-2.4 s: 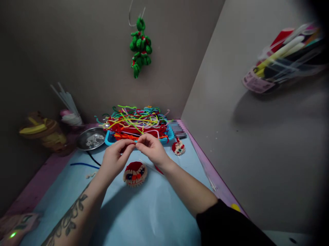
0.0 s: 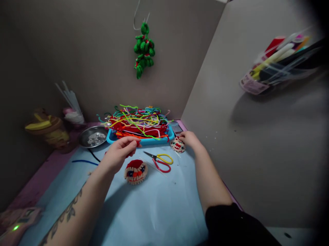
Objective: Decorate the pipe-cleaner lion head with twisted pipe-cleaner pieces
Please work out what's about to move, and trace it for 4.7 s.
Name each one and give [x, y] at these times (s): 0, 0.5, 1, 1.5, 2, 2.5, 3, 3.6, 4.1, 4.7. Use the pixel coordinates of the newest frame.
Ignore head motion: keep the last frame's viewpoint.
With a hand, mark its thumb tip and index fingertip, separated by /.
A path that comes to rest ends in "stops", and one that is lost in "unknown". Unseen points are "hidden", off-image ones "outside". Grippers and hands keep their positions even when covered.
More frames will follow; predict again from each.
wavy red pipe cleaner: [138, 143] [143, 147] [141, 149] [144, 146] [143, 148] [143, 147] [143, 145] [145, 148] [145, 148] [142, 146]
left hand: [137, 142]/[139, 142] [145, 145]/[144, 142] [145, 152]/[144, 141] [142, 148]/[144, 146] [141, 148]/[144, 147] [143, 150]/[145, 145] [142, 149]/[144, 148] [145, 151]/[145, 152] [146, 150]/[143, 146] [143, 147]/[141, 148]
right hand: [180, 139]/[178, 139] [175, 130]/[170, 128] [148, 148]/[146, 148] [145, 147]/[145, 145] [145, 148]/[145, 146] [144, 150]/[146, 146] [143, 147]/[145, 147] [146, 147]/[142, 149] [146, 148]/[143, 149] [146, 147]/[141, 145]

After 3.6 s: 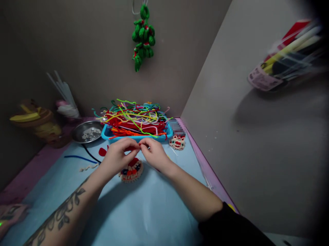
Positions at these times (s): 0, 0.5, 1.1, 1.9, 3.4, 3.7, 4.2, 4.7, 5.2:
left hand: [139, 149]/[140, 150] [141, 148]/[138, 143] [137, 145]/[136, 145] [137, 147]/[138, 144] [137, 146]/[138, 145] [133, 145]/[136, 143] [136, 148]/[139, 146] [135, 148]/[137, 139] [134, 148]/[138, 146]
right hand: [142, 145]/[138, 146] [142, 146]/[139, 147] [141, 145]/[136, 143] [144, 144]/[142, 147] [141, 148]/[137, 148] [140, 140]/[140, 144] [137, 145]/[139, 148] [137, 147]/[138, 148] [135, 150]/[135, 150]

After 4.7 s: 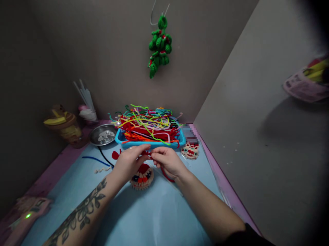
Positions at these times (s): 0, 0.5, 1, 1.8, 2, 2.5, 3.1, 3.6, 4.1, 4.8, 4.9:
wavy red pipe cleaner: [150, 154] [150, 155] [149, 154] [151, 152] [150, 153] [149, 154] [145, 149] [147, 148] [150, 151] stops
left hand: [148, 155]/[150, 146] [147, 155]/[151, 153] [148, 154]/[149, 153] [148, 154]/[148, 150] [150, 155]/[150, 152] [150, 156]/[149, 152] [150, 156]/[146, 138] [149, 150]/[148, 150] [152, 152]/[152, 153] stops

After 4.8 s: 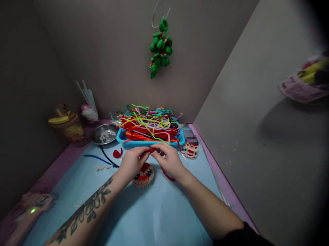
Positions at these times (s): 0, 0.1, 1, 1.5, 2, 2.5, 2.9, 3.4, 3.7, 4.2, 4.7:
wavy red pipe cleaner: [152, 150] [152, 151] [152, 150] [152, 147] [153, 149] [153, 151] [154, 154] [152, 151] [152, 152] [150, 141] [145, 143]
left hand: [149, 153]/[153, 151] [150, 154]/[153, 151] [151, 153]/[152, 149] [149, 150]/[149, 146] [151, 153]/[151, 147] [152, 154]/[154, 154] [154, 155]/[155, 157] [151, 154]/[152, 151] [152, 157]/[150, 155] [128, 144]/[127, 143] [131, 146]/[129, 144]
right hand: [153, 152]/[150, 149] [154, 152]/[150, 151] [155, 150]/[153, 149] [157, 149]/[157, 145] [155, 151]/[154, 146] [154, 152]/[153, 151] [153, 154]/[152, 154] [155, 152]/[152, 149] [157, 149]/[155, 148] [174, 137]/[175, 139] [158, 149]/[156, 141]

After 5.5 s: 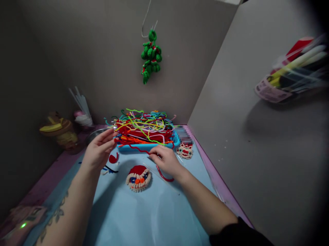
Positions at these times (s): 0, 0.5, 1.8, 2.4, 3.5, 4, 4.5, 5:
wavy red pipe cleaner: [134, 148] [134, 148] [144, 155] [144, 159] [132, 192] [135, 190] [138, 191] [139, 195]
finished red and cream lion head with ears: [185, 151] [185, 151] [185, 151] [185, 151] [173, 146] [151, 153] [152, 155] [152, 157]
left hand: [116, 141]/[113, 130] [111, 142]/[110, 128] [140, 158]/[142, 160] [140, 159]/[143, 160] [142, 152]/[146, 153] [148, 162]/[148, 161] [149, 161]/[148, 166] [150, 161]/[149, 166]
right hand: [151, 155]/[148, 156] [155, 151]/[154, 155] [151, 154]/[148, 158] [146, 159]/[144, 160] [187, 140]/[185, 139] [163, 157]/[161, 153] [167, 154]/[165, 155] [167, 152]/[166, 157]

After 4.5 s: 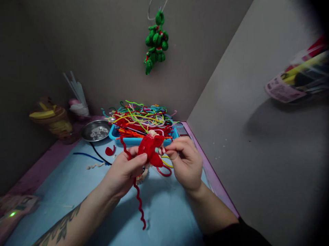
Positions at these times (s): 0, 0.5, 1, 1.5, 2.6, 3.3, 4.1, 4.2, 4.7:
wavy red pipe cleaner: [136, 186] [138, 190] [129, 183] [133, 150] [143, 153] [146, 155] [146, 155] [146, 155] [146, 151]
finished red and cream lion head with ears: [152, 149] [153, 151] [173, 145] [180, 149] [183, 151] stops
left hand: [149, 155]/[147, 160] [150, 155]/[149, 161] [143, 147]/[145, 143] [138, 153]/[133, 147] [146, 146]/[145, 148] [149, 155]/[152, 148] [146, 151]/[141, 162] [147, 152]/[143, 162] [146, 153]/[147, 158]
right hand: [168, 149]/[166, 150] [169, 147]/[167, 152] [183, 138]/[181, 142] [183, 142]/[184, 144] [143, 155]/[143, 160] [148, 153]/[143, 153] [151, 152]/[147, 150] [151, 151]/[149, 153] [150, 149]/[147, 146]

